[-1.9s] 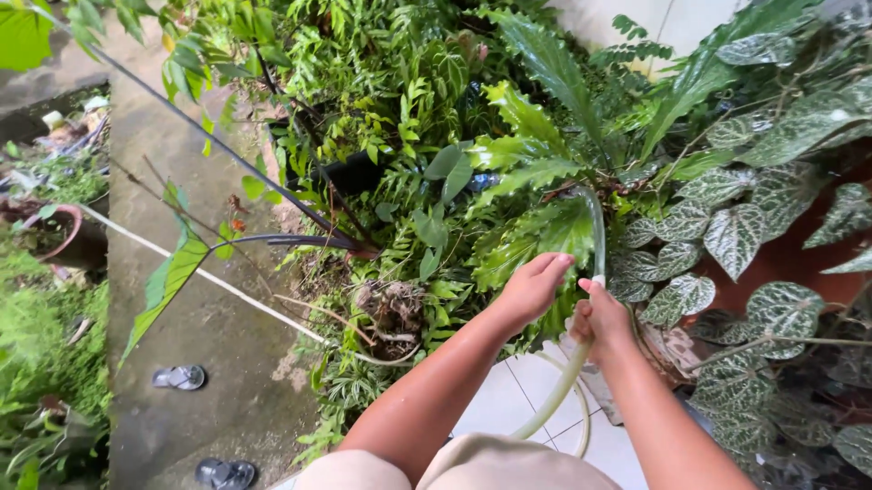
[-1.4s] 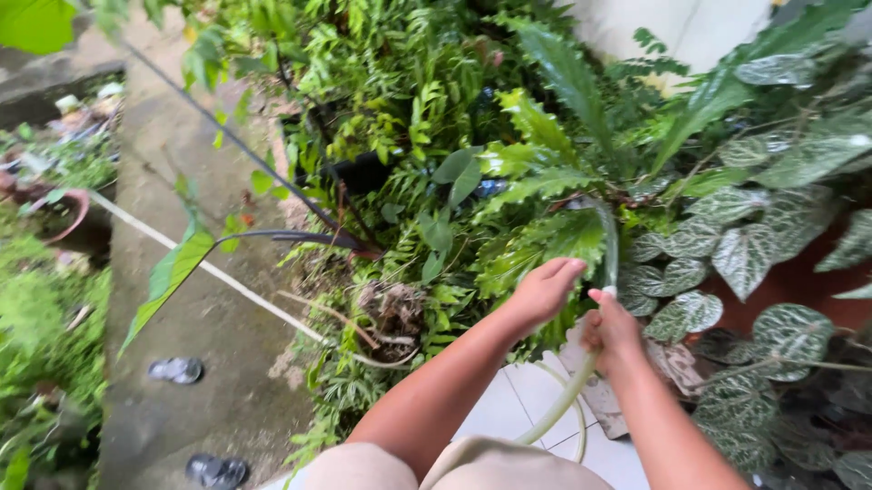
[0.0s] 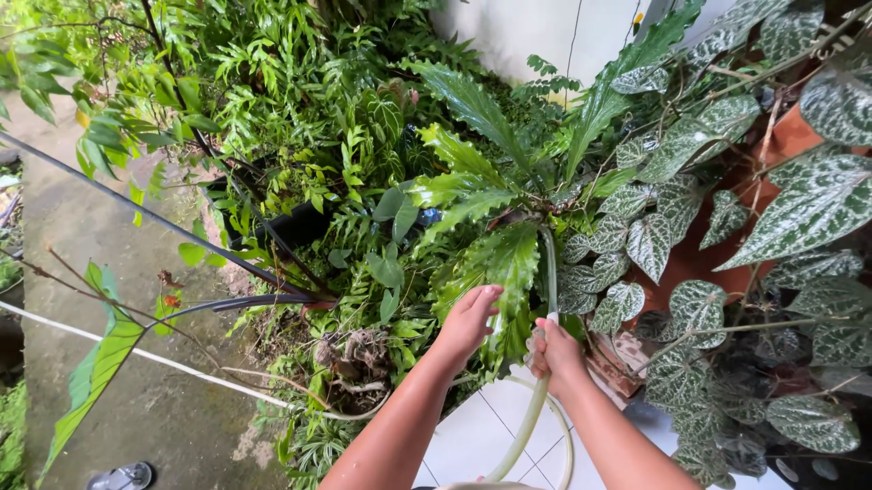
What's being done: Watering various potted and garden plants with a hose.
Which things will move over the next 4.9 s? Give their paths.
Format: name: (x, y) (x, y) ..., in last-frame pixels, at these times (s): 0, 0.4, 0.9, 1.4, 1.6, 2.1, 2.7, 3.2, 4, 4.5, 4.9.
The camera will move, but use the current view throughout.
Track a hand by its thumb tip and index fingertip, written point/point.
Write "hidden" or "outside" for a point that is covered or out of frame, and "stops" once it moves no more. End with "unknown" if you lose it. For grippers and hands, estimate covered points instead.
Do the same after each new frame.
pale green garden hose: (537, 402) (538, 398) (487, 428) (459, 445) (461, 464) outside outside (395, 428) outside outside outside
left hand: (490, 291)/(502, 290) (479, 300)/(491, 297) (419, 334)/(431, 329) (345, 374)/(361, 367) (337, 373)/(355, 365) (316, 397)/(335, 385) (309, 400)/(329, 387) (311, 380)/(328, 370) (295, 416)/(317, 403) (292, 447)/(314, 433) (295, 453)/(317, 441)
right hand: (548, 320)/(536, 322) (551, 323)/(539, 324) (467, 350)/(462, 344) (442, 376)/(438, 371) (433, 397)/(429, 392) (396, 447)/(396, 455) (396, 450)/(393, 456) (388, 417)/(380, 429) outside outside outside

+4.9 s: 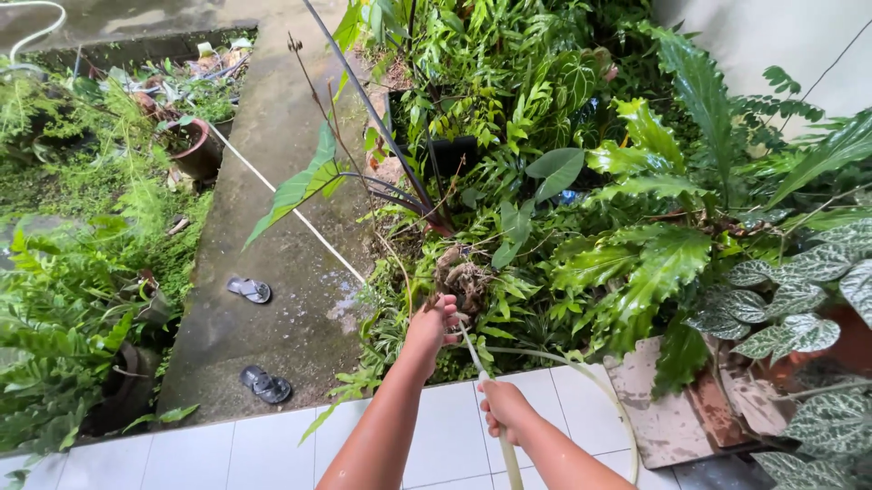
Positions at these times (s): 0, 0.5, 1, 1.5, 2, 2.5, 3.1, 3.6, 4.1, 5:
pale green garden hose: (508, 452) (508, 447) (519, 441) (598, 391) (699, 334) (745, 262) (720, 200) (692, 187) (681, 206) (696, 234)
left hand: (440, 298)/(455, 301) (452, 315)/(464, 313) (459, 315)/(473, 320) (520, 314)/(530, 320) (591, 230)/(604, 235) (639, 162)/(650, 167) (571, 119)/(589, 122) (526, 130)/(542, 134) (526, 135)/(542, 140) (540, 142)/(557, 147)
right hand: (486, 387)/(478, 391) (489, 375)/(481, 376) (506, 359)/(506, 345) (620, 301)/(616, 283) (735, 237)/(727, 227) (796, 170)/(795, 154) (794, 106)/(800, 83) (754, 89)/(758, 70) (723, 114)/(723, 99) (727, 155)/(727, 144)

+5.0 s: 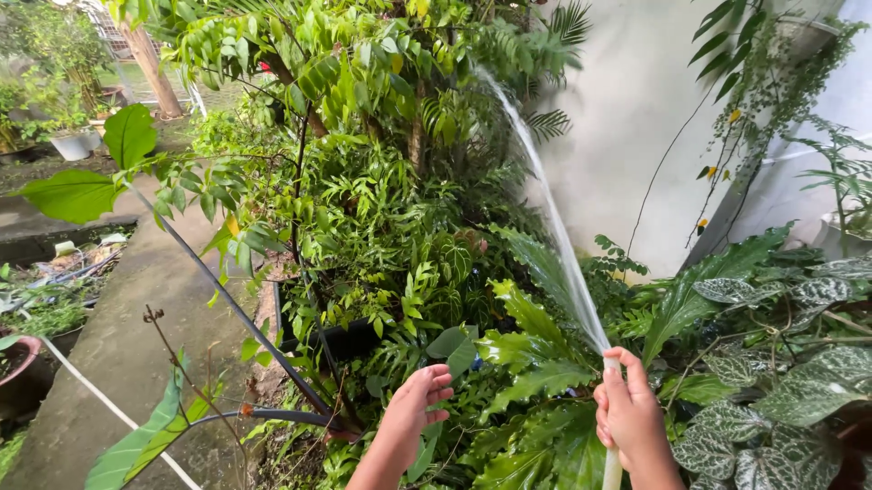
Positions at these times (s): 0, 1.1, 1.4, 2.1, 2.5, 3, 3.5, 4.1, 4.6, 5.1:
pale green garden hose: (612, 465) (599, 462) (585, 450) (499, 273) (481, 260) (472, 276) (470, 423) (477, 435) (494, 439) (497, 444)
left hand: (426, 372)/(446, 369) (450, 352)/(469, 349) (457, 344)/(476, 343) (471, 117)/(490, 112) (464, 98)/(480, 93) (464, 123)/(480, 121) (455, 316)/(468, 307) (435, 346)/(444, 344) (403, 343)/(421, 340) (411, 342)/(428, 337)
right hand: (608, 370)/(603, 356) (592, 354)/(586, 341) (574, 346)/(570, 331) (484, 107)/(491, 95) (483, 86)/(472, 88) (487, 110)/(467, 117) (461, 309)/(455, 301) (468, 339)/(464, 330) (481, 344)/(476, 335) (482, 346)/(475, 336)

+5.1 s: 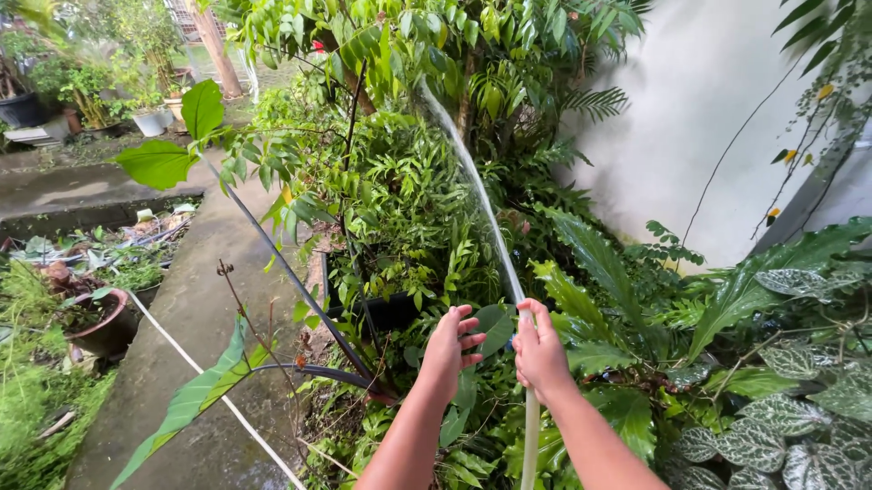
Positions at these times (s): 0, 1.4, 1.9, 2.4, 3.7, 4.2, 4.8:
pale green garden hose: (531, 415) (594, 412) (599, 404) (596, 413) (571, 399) (584, 394) (597, 389)
left hand: (453, 312)/(469, 309) (485, 307)/(504, 308) (486, 305)/(505, 306) (487, 310)/(505, 311) (545, 345)/(558, 346) unknown
right hand: (523, 321)/(516, 310) (611, 295)/(606, 281) (616, 291)/(608, 276) (596, 310)/(590, 299) (574, 346)/(566, 339) unknown

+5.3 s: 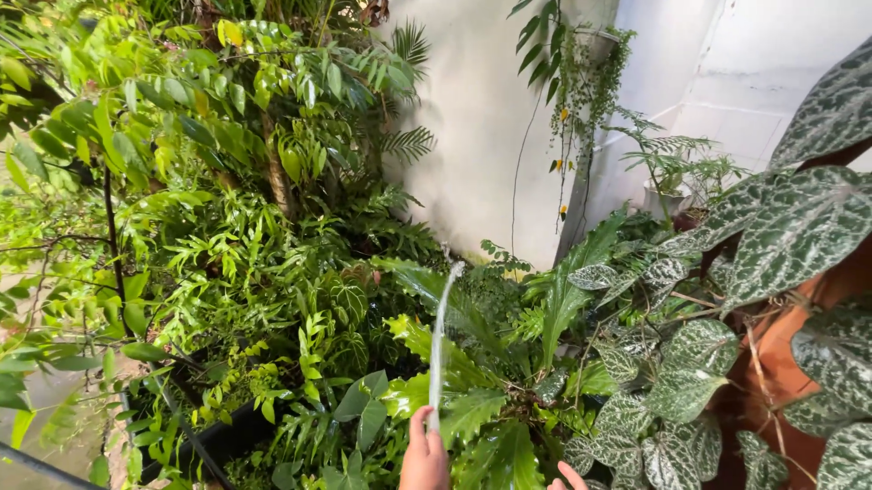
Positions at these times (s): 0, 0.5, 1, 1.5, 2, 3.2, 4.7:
pale green garden hose: (433, 422) (461, 435) (494, 431) outside outside outside outside
left hand: (433, 433)/(430, 407) (463, 443)/(462, 420) (504, 429)/(505, 398) (529, 404)/(531, 373) (520, 393)/(522, 363) (528, 384)/(528, 356) (467, 435)/(471, 432)
right hand: (554, 467)/(561, 449) (556, 458)/(560, 439) (572, 448)/(575, 426) (597, 451)/(600, 431) (601, 425)/(603, 403) (580, 396)/(573, 371) (625, 454)/(627, 443)

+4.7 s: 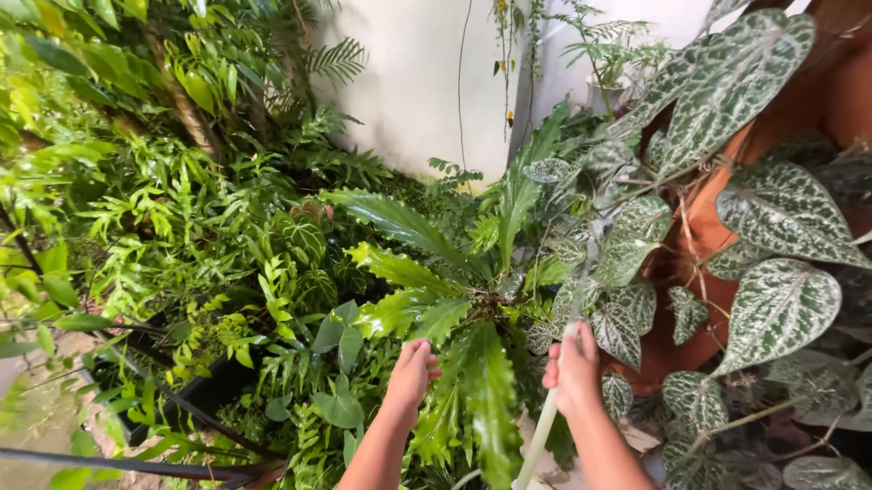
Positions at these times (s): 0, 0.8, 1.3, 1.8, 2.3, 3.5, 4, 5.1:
pale green garden hose: (545, 422) outside outside outside outside outside outside outside
left hand: (426, 346)/(431, 343) (399, 405)/(404, 395) outside outside outside outside outside outside
right hand: (570, 333)/(572, 323) (538, 416)/(528, 409) outside outside outside outside outside outside

